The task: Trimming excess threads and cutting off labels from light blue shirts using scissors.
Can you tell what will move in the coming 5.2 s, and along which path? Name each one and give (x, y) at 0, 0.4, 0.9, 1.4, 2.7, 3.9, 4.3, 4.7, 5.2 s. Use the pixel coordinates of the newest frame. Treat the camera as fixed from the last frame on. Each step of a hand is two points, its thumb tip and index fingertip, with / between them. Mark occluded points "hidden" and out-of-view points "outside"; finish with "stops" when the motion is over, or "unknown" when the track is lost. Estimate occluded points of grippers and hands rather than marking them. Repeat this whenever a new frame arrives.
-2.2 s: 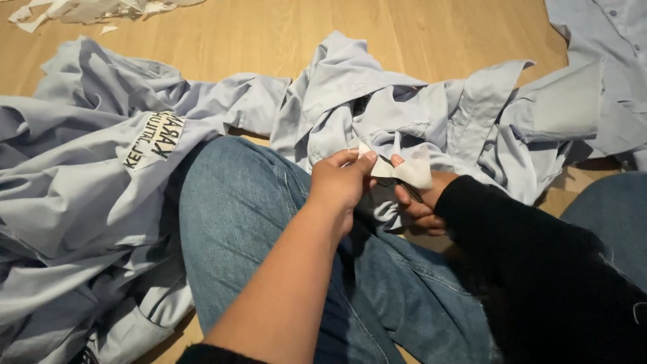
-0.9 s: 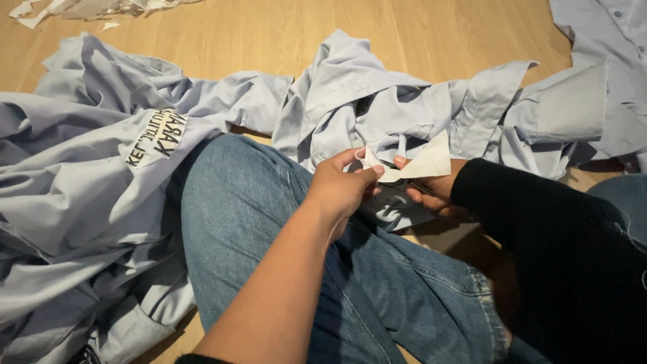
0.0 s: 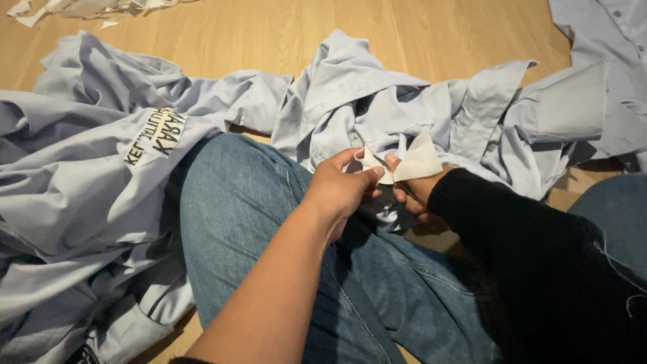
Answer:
thread snips: (402, 186) (400, 185) (391, 170) (409, 141) (454, 150) (433, 137) (444, 145) (443, 143) (406, 179)
left hand: (381, 169)/(366, 155) (379, 171)/(362, 154) (376, 175)/(363, 153) (372, 174)/(379, 163) (392, 138)/(384, 158) (385, 149)/(384, 151) (385, 139)/(382, 135) (380, 160)/(375, 137) (375, 167)/(372, 139)
right hand: (380, 156)/(399, 207) (380, 154)/(403, 203) (396, 161)/(423, 207) (382, 159)/(407, 171) (418, 160)/(426, 168) (397, 151)/(407, 154) (402, 137)/(411, 155) (450, 110)/(408, 143) (402, 157)/(387, 196)

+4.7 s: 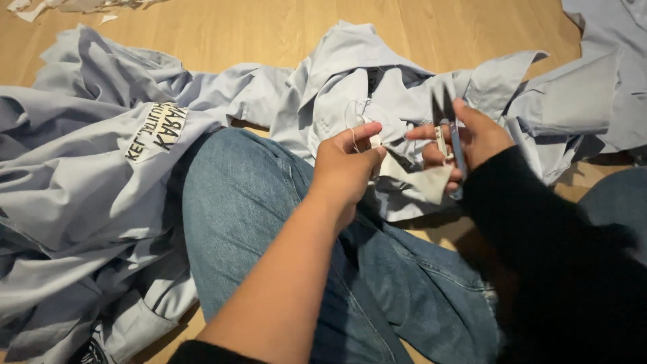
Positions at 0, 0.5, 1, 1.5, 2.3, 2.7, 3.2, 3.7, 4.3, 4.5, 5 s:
thread snips: (448, 136) (409, 174) (397, 175) (392, 174) (395, 159) (391, 172) (394, 171) (392, 168) (389, 165) (399, 167) (403, 103)
light blue shirt with white label backing: (389, 109) (389, 112) (387, 112) (386, 112) (387, 112) (386, 112) (387, 112) (388, 112) (386, 111) (386, 112) (376, 111)
left hand: (383, 154)/(377, 131) (377, 162)/(375, 133) (378, 163)/(374, 132) (381, 164)/(374, 131) (370, 146)/(368, 132) (372, 153)/(364, 132) (373, 154)/(365, 134) (366, 147)/(361, 130) (362, 156)/(359, 134) (363, 143)/(360, 135) (364, 149)/(365, 153)
right hand: (455, 102)/(411, 137) (405, 151)/(390, 191) (394, 153)/(383, 190) (390, 152)/(383, 188) (387, 156)/(386, 192) (384, 148)/(382, 188) (382, 149)/(385, 187) (383, 150)/(386, 182) (382, 154)/(389, 183) (387, 160)/(395, 194) (363, 130)/(405, 133)

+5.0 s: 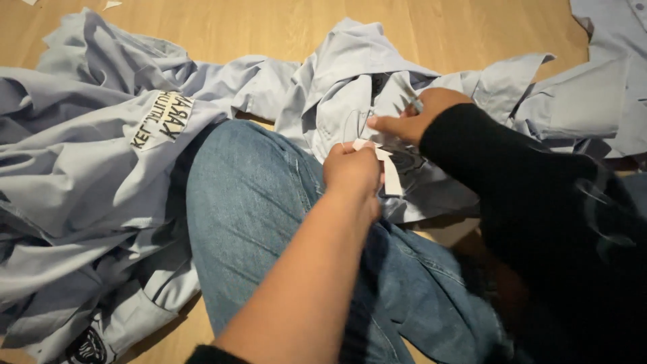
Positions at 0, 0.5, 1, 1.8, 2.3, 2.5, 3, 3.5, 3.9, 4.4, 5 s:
thread snips: (411, 99) (394, 109) (378, 118) (444, 126) (432, 120) (429, 115) (424, 186) (420, 182) (410, 177) (407, 175) (405, 173)
light blue shirt with white label backing: (384, 107) (405, 96) (368, 94) (405, 105) (390, 104) (389, 101) (398, 104) stops
left hand: (371, 145)/(371, 149) (383, 105)/(384, 110) (380, 160)/(346, 150) (357, 106)/(355, 103) (387, 143)/(383, 150) (386, 137)/(381, 146) (374, 141)/(384, 135) (390, 153)/(385, 134) (390, 156)/(385, 137) (390, 154)/(380, 136) (392, 156)/(380, 140)
right hand: (371, 125)/(412, 130) (423, 129)/(427, 142) (359, 140)/(380, 110) (418, 152)/(428, 136) (398, 138)/(409, 132) (397, 130)/(408, 129) (427, 163)/(412, 201) (423, 160)/(401, 200) (412, 154)/(392, 192) (408, 152)/(393, 192) (402, 153)/(394, 192)

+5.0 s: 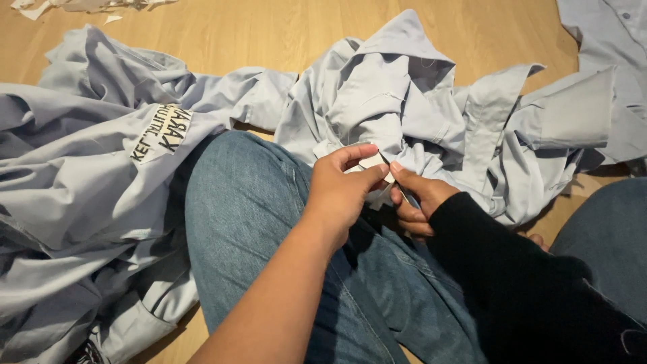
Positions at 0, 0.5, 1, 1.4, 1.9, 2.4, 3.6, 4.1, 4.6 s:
thread snips: (400, 182) (407, 181) (407, 181) (404, 181) (400, 182) (383, 181) (387, 183) (388, 182) (392, 181)
left hand: (386, 166)/(375, 150) (365, 155)/(366, 154) (357, 161)/(364, 158) (361, 173)/(372, 168) (357, 165)/(363, 163) (368, 171)/(374, 172) (359, 157)/(359, 169) (355, 168)/(365, 165) (355, 169)/(364, 161)
right hand: (397, 162)/(390, 201) (401, 161)/(399, 201) (400, 159)/(404, 199) (400, 160)/(401, 200) (393, 165)/(393, 201) (379, 159)/(374, 197) (380, 159)/(376, 194) (379, 159)/(378, 192) (386, 161)/(387, 192)

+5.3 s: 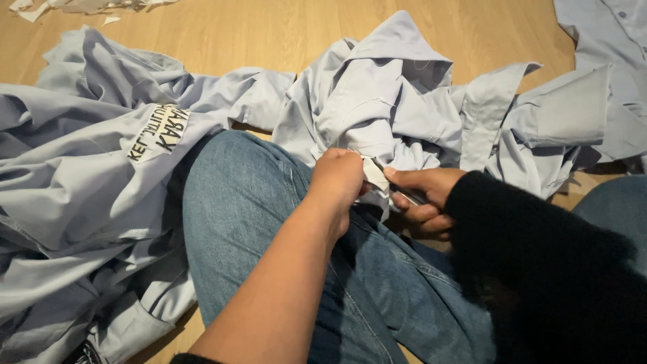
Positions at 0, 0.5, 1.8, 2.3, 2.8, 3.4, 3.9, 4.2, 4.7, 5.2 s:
thread snips: (398, 185) (426, 128) (419, 138) (416, 122) (410, 148) (415, 189) (423, 186) (450, 176) (483, 221) (438, 169)
left hand: (353, 172)/(363, 163) (357, 158)/(365, 159) (392, 123)/(372, 157) (353, 140)/(357, 144) (365, 154)/(360, 143) (372, 168)/(361, 137) (372, 168)/(364, 134) (365, 167)/(364, 134) (357, 164)/(355, 135) (414, 190)/(397, 148)
right hand: (385, 171)/(397, 204) (392, 127)/(422, 157) (389, 152)/(400, 158) (379, 137)/(390, 146) (390, 140)/(377, 169) (406, 164)/(395, 207) (417, 158)/(397, 206) (441, 151)/(409, 191) (472, 218)/(495, 257) (442, 181)/(437, 197)

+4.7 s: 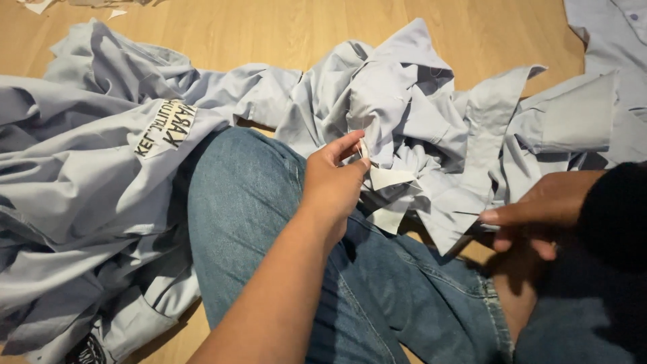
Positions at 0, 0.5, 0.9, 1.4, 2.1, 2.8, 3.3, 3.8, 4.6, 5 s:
thread snips: (490, 221) (447, 168) (450, 176) (466, 190) (451, 191) (461, 188) (504, 174) (445, 141) (425, 185) (412, 185)
left hand: (365, 162)/(363, 132) (423, 189)/(407, 146) (413, 177)/(414, 173) (395, 161)/(389, 168) (414, 164)/(403, 180) (423, 181)/(421, 181) (399, 177)/(395, 180) (375, 148)/(354, 189) (372, 170)/(375, 159) (376, 170)/(363, 152)
right hand: (480, 218)/(501, 258) (451, 181)/(445, 196) (445, 200)/(441, 189) (469, 214)/(470, 208) (455, 217)/(448, 203) (464, 215)/(456, 201) (499, 196)/(495, 189) (447, 138)/(432, 176) (430, 165)/(410, 209) (412, 169)/(398, 207)

